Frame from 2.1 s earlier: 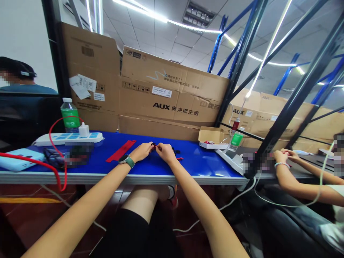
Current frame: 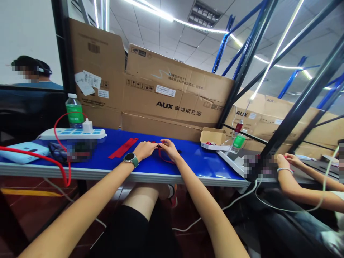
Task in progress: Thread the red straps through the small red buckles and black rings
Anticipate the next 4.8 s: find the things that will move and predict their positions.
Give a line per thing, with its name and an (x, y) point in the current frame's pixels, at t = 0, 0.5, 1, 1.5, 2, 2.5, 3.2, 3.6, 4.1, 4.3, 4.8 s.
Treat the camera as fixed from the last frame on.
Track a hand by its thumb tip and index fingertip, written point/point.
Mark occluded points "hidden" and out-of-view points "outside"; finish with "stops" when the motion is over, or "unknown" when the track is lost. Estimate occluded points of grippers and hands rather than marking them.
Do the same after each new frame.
red strap with buckle: (160, 153) (159, 154) (154, 153) (152, 154) (153, 153) (152, 152) (153, 153) (158, 151) (155, 145) (154, 144) (153, 149)
left hand: (157, 148)/(156, 148) (155, 148)/(157, 148) (155, 146)/(155, 147) (154, 146)/(155, 147) (157, 146)/(157, 147) (158, 147)/(159, 143) (157, 145)/(158, 145) (154, 142)/(156, 143) (150, 139)/(152, 140) (149, 138)/(150, 139) (140, 138)/(145, 134)

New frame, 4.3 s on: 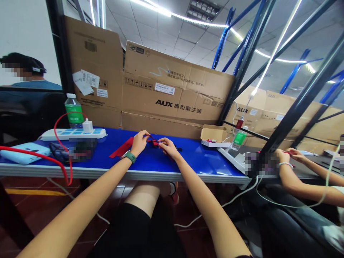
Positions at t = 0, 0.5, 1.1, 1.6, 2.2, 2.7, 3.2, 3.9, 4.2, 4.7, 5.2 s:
red strap with buckle: (154, 143) (153, 147) (157, 150) (155, 144) (156, 146) (158, 145) (157, 146) (159, 147) (160, 147) (160, 149) (156, 144)
small black ring: hidden hidden (169, 149) (167, 142) (160, 143) (160, 144) (158, 144) (161, 147) (161, 147) (163, 150) hidden
left hand: (149, 136)/(150, 137) (140, 137)/(145, 132) (161, 158)/(162, 157) (154, 147)/(157, 146) (157, 144)/(157, 146) (158, 145)/(158, 148) (158, 145)/(157, 148) (156, 151)/(158, 146) (155, 150)/(157, 147) (157, 152)/(157, 147) (157, 141)/(157, 139)
right hand: (158, 143)/(158, 142) (161, 141)/(159, 144) (169, 148)/(168, 147) (166, 141)/(165, 140) (162, 143)/(162, 142) (161, 144)/(162, 142) (161, 145)/(158, 144) (167, 144)/(168, 144) (169, 143)/(170, 143) (171, 142)/(170, 140) (160, 142)/(157, 140)

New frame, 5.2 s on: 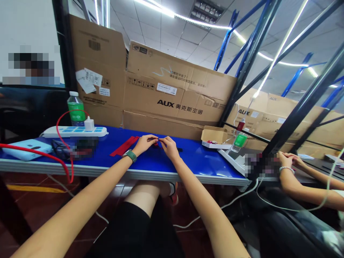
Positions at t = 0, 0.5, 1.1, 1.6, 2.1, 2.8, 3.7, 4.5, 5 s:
right hand: (161, 142)/(158, 139) (161, 141)/(159, 140) (160, 143)/(160, 146) (160, 145)/(158, 146) (161, 144)/(160, 143) (158, 143)/(159, 142) (161, 141)/(160, 139) (162, 142)/(161, 142) (163, 140)/(164, 141)

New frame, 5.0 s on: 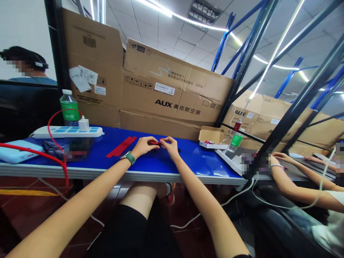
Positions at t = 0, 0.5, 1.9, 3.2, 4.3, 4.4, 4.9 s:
left hand: (159, 147)/(158, 144) (158, 143)/(156, 139) (156, 144)/(157, 144) (153, 142)/(155, 143) (151, 140)/(153, 141) stops
right hand: (161, 140)/(162, 141) (160, 141)/(160, 140) (159, 145)/(157, 147) (157, 142)/(157, 140) (157, 144)/(157, 141) (157, 145)/(157, 142) (159, 141)/(159, 146)

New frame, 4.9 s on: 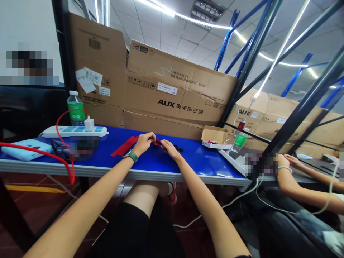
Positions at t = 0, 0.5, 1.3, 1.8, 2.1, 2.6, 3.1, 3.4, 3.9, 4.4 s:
red strap: (128, 146) (128, 146) (125, 149) (127, 148) (128, 149) (164, 141) (164, 158) (163, 156) (154, 155) (154, 155)
left hand: (152, 141)/(155, 141) (151, 140)/(154, 139) (143, 144)/(145, 142) (148, 145)/(147, 144) (143, 145)/(143, 144) (158, 145)/(162, 145) (165, 158)/(164, 159) (166, 159)/(169, 157) (157, 144)/(160, 139) (154, 141)/(152, 137)
right hand: (161, 141)/(162, 146) (161, 143)/(163, 141) (174, 145)/(171, 141) (176, 148)/(174, 145) (178, 147)/(176, 142) (180, 140)/(180, 136) (184, 145)/(181, 145) (173, 145)/(174, 144) (170, 140)/(168, 135) (162, 141)/(160, 139)

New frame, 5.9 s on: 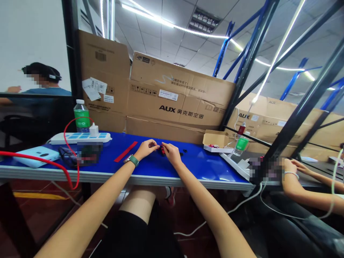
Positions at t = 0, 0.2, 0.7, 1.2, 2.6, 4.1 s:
left hand: (159, 147)/(156, 147) (159, 148)/(157, 147) (157, 155)/(159, 155) (158, 147)/(157, 144) (162, 152)/(162, 149) (159, 149)/(158, 149)
right hand: (163, 148)/(161, 145) (164, 149)/(161, 147) (168, 145)/(165, 145) (164, 148)/(161, 146) (164, 151)/(163, 153) (160, 151)/(159, 149)

